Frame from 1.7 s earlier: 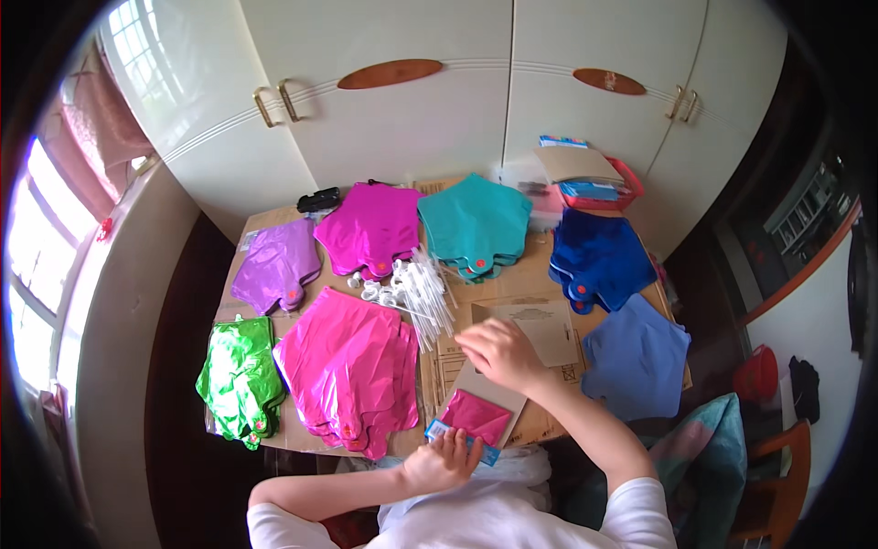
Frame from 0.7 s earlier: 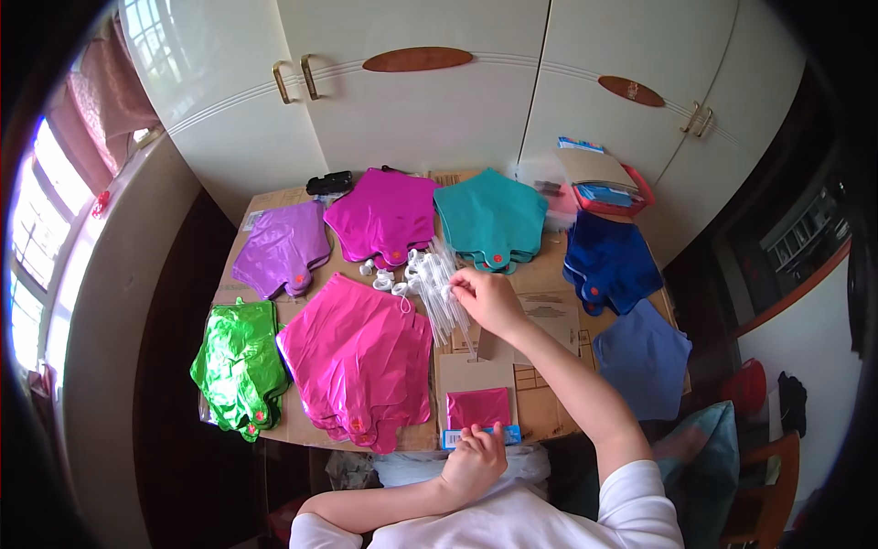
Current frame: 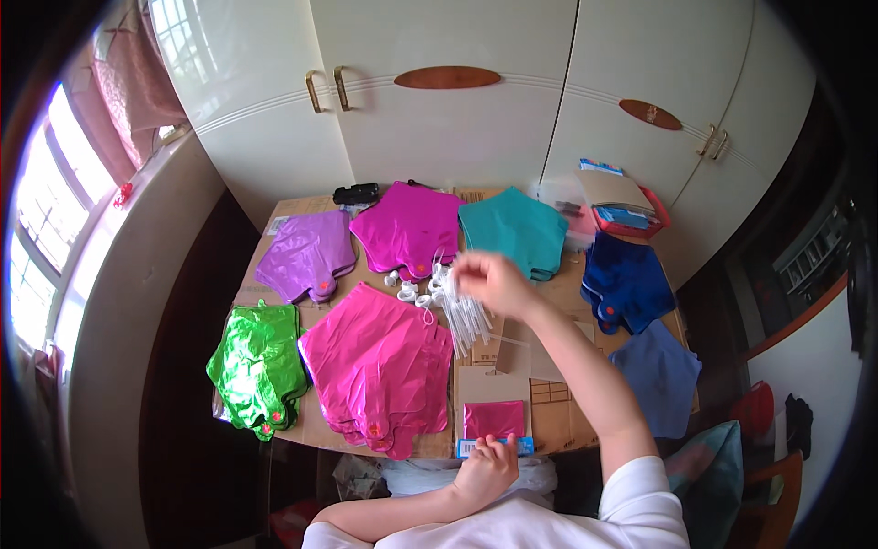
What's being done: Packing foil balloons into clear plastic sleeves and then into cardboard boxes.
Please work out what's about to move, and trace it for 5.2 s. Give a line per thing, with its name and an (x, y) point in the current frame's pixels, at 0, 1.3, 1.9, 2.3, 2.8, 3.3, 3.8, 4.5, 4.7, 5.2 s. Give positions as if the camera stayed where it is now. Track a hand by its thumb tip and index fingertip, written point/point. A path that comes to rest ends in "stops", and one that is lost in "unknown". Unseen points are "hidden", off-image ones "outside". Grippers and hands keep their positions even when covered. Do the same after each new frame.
backing card with blue barcode strip: (494, 412) (495, 413) (497, 410) (495, 410) (495, 411) (516, 439) (533, 400) (519, 395) (524, 397) (527, 376)
folded pink foil balloon: (494, 420) (494, 425) (496, 421) (494, 420) (493, 419) (510, 449) (528, 410) (516, 405) (521, 405) (524, 384)
small white ribbon coil: (444, 274) (473, 407) hidden hidden hidden hidden hidden hidden hidden hidden
translucent plastic straw: (505, 339) (505, 339) (496, 355) (492, 319) hidden hidden hidden hidden hidden hidden
left hand: (496, 455)/(508, 434) (495, 459)/(508, 438) (495, 458)/(509, 437) (496, 456)/(508, 438) (494, 456)/(507, 436) (490, 480)/(517, 466) (513, 449)/(532, 432) (511, 444)/(522, 426) (511, 442)/(526, 426) (515, 419)/(532, 404)
right hand: (456, 283)/(453, 276) (476, 410)/(474, 399) (499, 364)/(506, 354) (490, 316)/(499, 318) (550, 345)/(536, 336) (536, 337)/(534, 322) (557, 347)/(553, 343) (549, 361)/(554, 364) (544, 362)/(548, 364) (538, 369)/(544, 372)

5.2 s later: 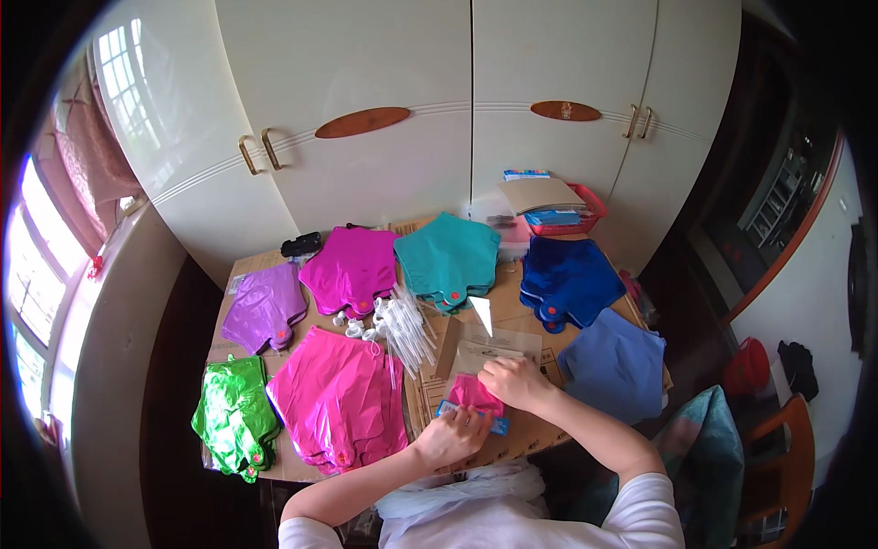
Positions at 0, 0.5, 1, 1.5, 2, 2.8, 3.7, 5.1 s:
backing card with blue barcode strip: (477, 387) (479, 377) (488, 362) (488, 349) (471, 353) (463, 348) (440, 361) (461, 407)
folded pink foil balloon: (476, 395) (478, 384) (487, 370) (487, 360) (469, 368) (463, 368) (445, 377) (449, 418)
clear plastic sleeve: (484, 354) (484, 359) (492, 333) (489, 330) (470, 338) (463, 342) (440, 356) (462, 407)
left hand: (474, 429)/(487, 413) (476, 417)/(492, 400) (479, 412)/(500, 390) (472, 411)/(489, 390) (434, 392)/(442, 393) (432, 399)/(432, 401) (453, 405)/(453, 399) (423, 438)/(427, 432)
right hand: (488, 379)/(494, 381) (506, 375)/(507, 374) (532, 378)/(496, 371) (505, 387)/(499, 383) (496, 397)/(486, 393) (490, 392)/(497, 396) (490, 388)/(478, 392) (519, 375)/(510, 375)

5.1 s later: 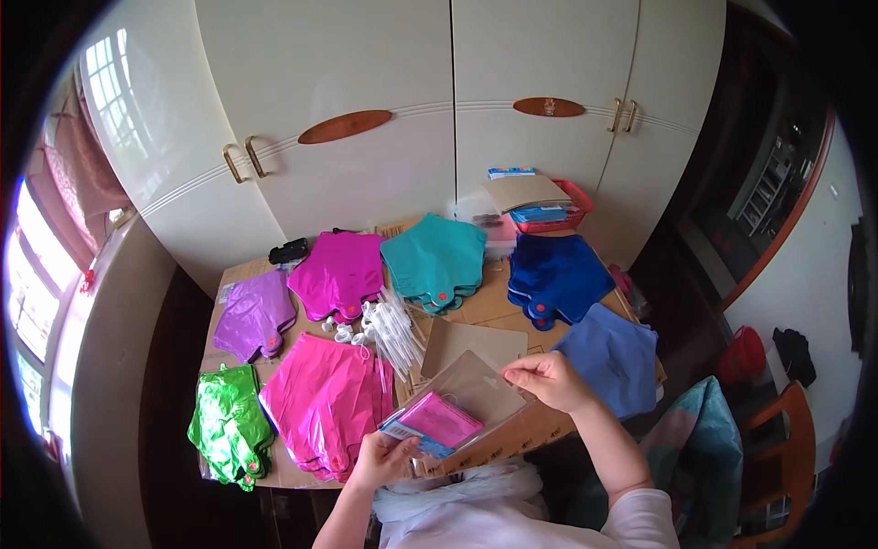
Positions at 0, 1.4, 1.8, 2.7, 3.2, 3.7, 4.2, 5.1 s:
backing card with blue barcode strip: (451, 409) (453, 424) (456, 416) (494, 384) (495, 382) (492, 382) (495, 381) (483, 380)
folded pink foil balloon: (440, 420) (441, 432) (444, 424) (488, 390) (491, 385) (484, 382) (493, 384) (479, 384)
clear plastic sleeve: (451, 409) (453, 424) (456, 416) (492, 386) (493, 385) (490, 385) (493, 383) (483, 382)
translucent plastic straw: hidden hidden hidden hidden hidden hidden (412, 326) (463, 428)
left hand: (416, 441)/(419, 435) (409, 444)/(413, 440) (414, 442)/(417, 435) (456, 429)/(437, 401) (492, 442)/(493, 413) (489, 441)/(490, 414) (412, 354)/(418, 345) (445, 460)/(450, 453)
right hand: (508, 375)/(499, 376) (510, 404)/(498, 390) (506, 396)/(503, 380) (520, 360)/(519, 350) (507, 370)/(517, 371) (497, 378)/(500, 374) (488, 419)/(490, 401) (498, 398)/(487, 388)

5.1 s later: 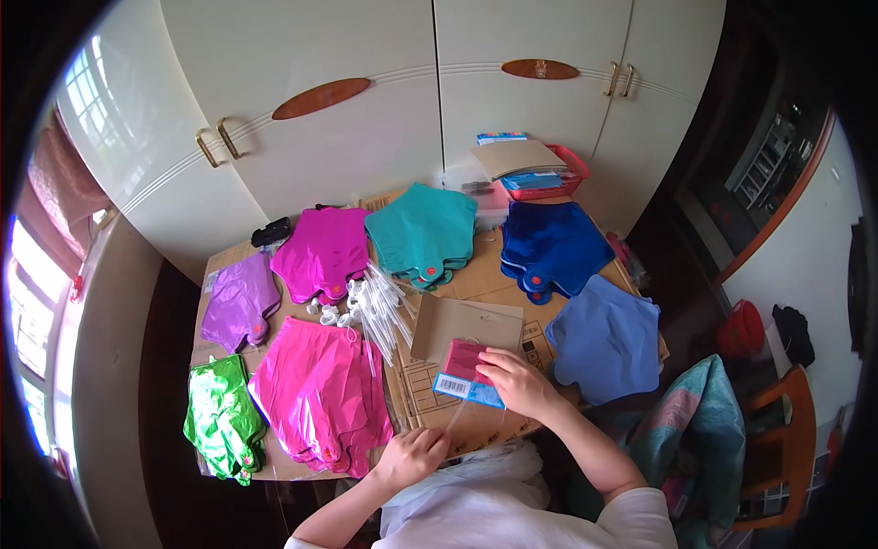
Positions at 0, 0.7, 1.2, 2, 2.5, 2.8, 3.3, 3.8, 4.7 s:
backing card with blue barcode strip: (476, 360) (474, 359) (477, 356) (477, 361) (478, 360) (474, 361) (473, 361) (465, 384) (464, 384)
folded pink foil balloon: (472, 364) (471, 365) (472, 367) (473, 369) (476, 368) (472, 368) (472, 369) (464, 392) (464, 393)
clear plastic sleeve: (476, 362) (474, 362) (477, 359) (477, 362) (478, 363) (474, 363) (473, 363) (465, 386) (464, 384)
translucent plastic straw: (457, 412) (493, 405) (504, 390) hidden hidden hidden hidden hidden hidden
left hand: (439, 445)/(444, 438) (482, 437)/(488, 426) (493, 423)/(496, 415) (505, 409)/(503, 402) (482, 429)/(487, 420) (502, 424)/(503, 416) (500, 421)/(496, 417) (401, 441)/(395, 439) (444, 428)/(432, 427)
right hand: (492, 379)/(481, 368) (504, 360)/(482, 358) (500, 358)/(481, 358) (498, 364)/(481, 362) (521, 400)/(507, 395) (521, 400)/(506, 396) (520, 403)/(504, 400) (502, 447)/(498, 420) (496, 425)/(504, 412)

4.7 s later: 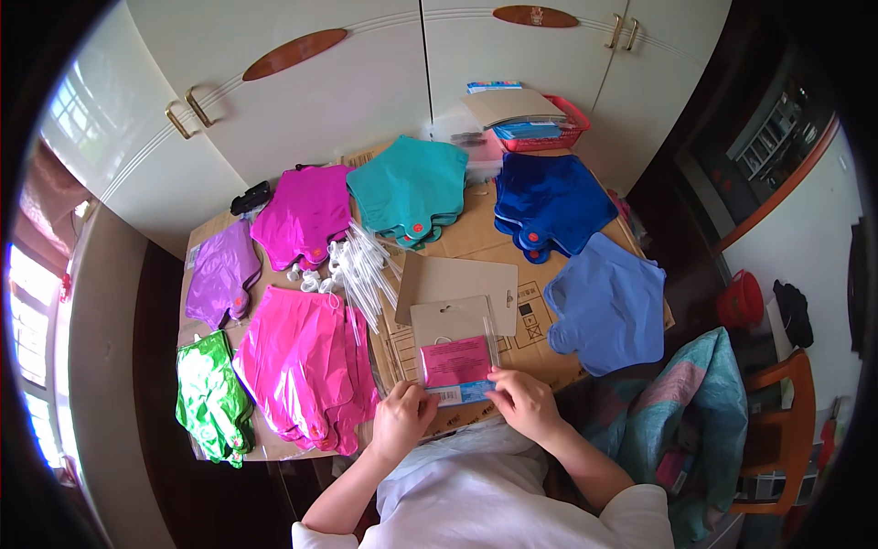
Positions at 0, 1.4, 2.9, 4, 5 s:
backing card with blue barcode strip: (456, 351) (687, 421) hidden hidden hidden
folded pink foil balloon: (456, 361) (687, 423) hidden hidden hidden
clear plastic sleeve: (456, 351) (687, 421) hidden hidden hidden
cardboard card with folded flap: (457, 292) (457, 292) (476, 289) (439, 343) (458, 336)
left hand: (435, 400)/(422, 399) (434, 373)/(452, 373) (363, 461)/(341, 449) (395, 352)/(400, 342) (415, 252)/(410, 231)
right hand: (490, 396)/(499, 382) (650, 433)/(651, 419) (428, 302)/(421, 300) (449, 385)/(428, 358) (548, 99)/(548, 100)

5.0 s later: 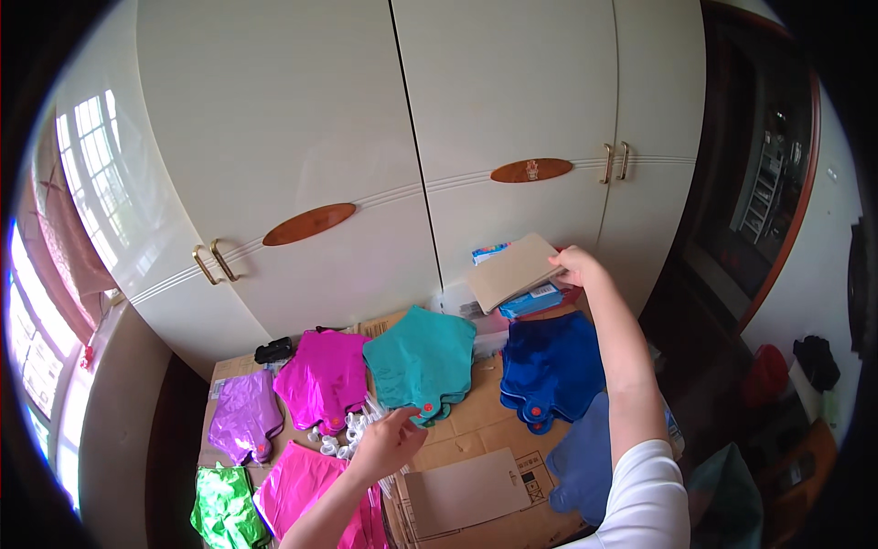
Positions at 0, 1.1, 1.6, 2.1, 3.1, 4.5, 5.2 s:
cardboard card with folded flap: (462, 494) (462, 494) (470, 460) (467, 444) stops
stack of cardboard sheets: (516, 272) (462, 442) outside (452, 540) (446, 522) (454, 510) (454, 510)
left hand: (422, 434)/(418, 413) (429, 463)/(423, 442) outside/(356, 542) (418, 538)/(406, 519) (419, 539)/(375, 507) outside outside
right hand: (547, 256)/(546, 255) (508, 446)/(523, 414) (472, 495)/(462, 466) (498, 478)/(498, 457) (493, 525)/(489, 503) outside outside

